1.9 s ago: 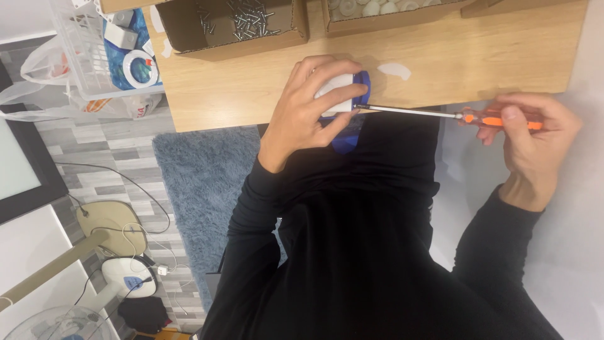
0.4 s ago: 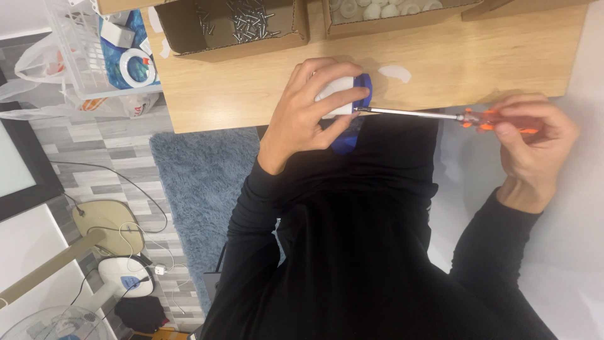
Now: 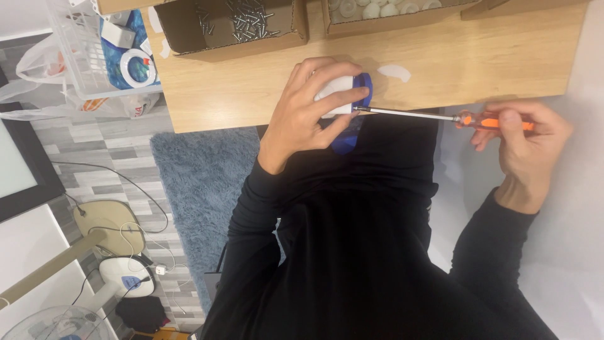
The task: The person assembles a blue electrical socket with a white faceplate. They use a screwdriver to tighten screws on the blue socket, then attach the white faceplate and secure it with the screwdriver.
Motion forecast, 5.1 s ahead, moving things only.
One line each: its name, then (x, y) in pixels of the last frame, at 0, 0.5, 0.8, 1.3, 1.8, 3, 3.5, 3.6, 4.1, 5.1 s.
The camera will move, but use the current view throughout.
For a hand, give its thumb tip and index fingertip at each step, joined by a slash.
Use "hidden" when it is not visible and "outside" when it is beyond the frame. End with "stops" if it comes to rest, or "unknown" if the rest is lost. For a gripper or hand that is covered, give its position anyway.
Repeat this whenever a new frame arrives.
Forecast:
orange-handled screwdriver: (455, 118) (457, 116) (460, 115) (459, 114) (462, 111) (473, 117) (483, 103) (484, 102) (470, 115) (459, 113)
small metal screw: (357, 109) (358, 107) (356, 107) (356, 105) (355, 103) (363, 104) (250, 15) hidden hidden hidden
left hand: (354, 106)/(366, 93) (355, 105)/(365, 92) (355, 106)/(364, 92) (353, 104)/(363, 92) (352, 102)/(362, 92) (360, 100)/(360, 98) (254, 20)/(241, 30) (260, 30)/(244, 37) (358, 117)/(347, 76) (350, 105)/(356, 92)
right hand: (502, 107)/(491, 109) (504, 111)/(490, 106) (496, 123)/(505, 114) (505, 112)/(495, 108) (493, 125)/(508, 118) (512, 132)/(519, 126) (525, 124)/(531, 116) (525, 124)/(533, 116) (528, 121)/(538, 114) (521, 116)/(523, 113)

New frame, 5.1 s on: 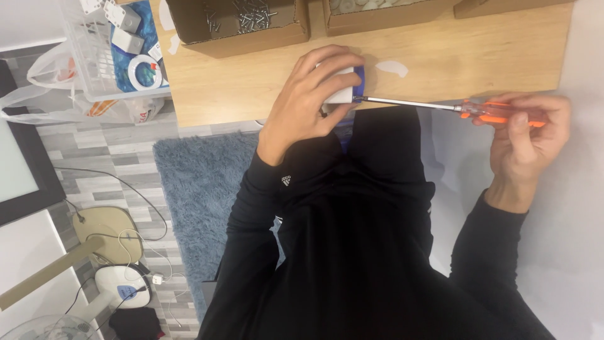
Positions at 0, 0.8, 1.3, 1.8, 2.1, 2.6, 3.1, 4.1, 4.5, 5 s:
orange-handled screwdriver: (457, 108) (449, 107) (443, 109) (443, 106) (440, 108) (443, 107) stops
small metal screw: (358, 98) (351, 94) (349, 93) (349, 94) (348, 90) (351, 91) (350, 103) stops
left hand: (352, 97)/(357, 85) (359, 97)/(363, 83) (359, 96)/(364, 82) (361, 95)/(368, 82) (362, 96)/(369, 81) (360, 97)/(366, 81) (352, 97)/(364, 86) stops
right hand: (516, 109)/(519, 106) (476, 117)/(495, 109) (479, 111)/(482, 109) (481, 116)/(485, 101) (483, 105)/(482, 106) (494, 101)/(478, 103) (477, 121)/(494, 108) (476, 117)/(482, 108) (482, 112)/(480, 103) (474, 122)/(488, 104)

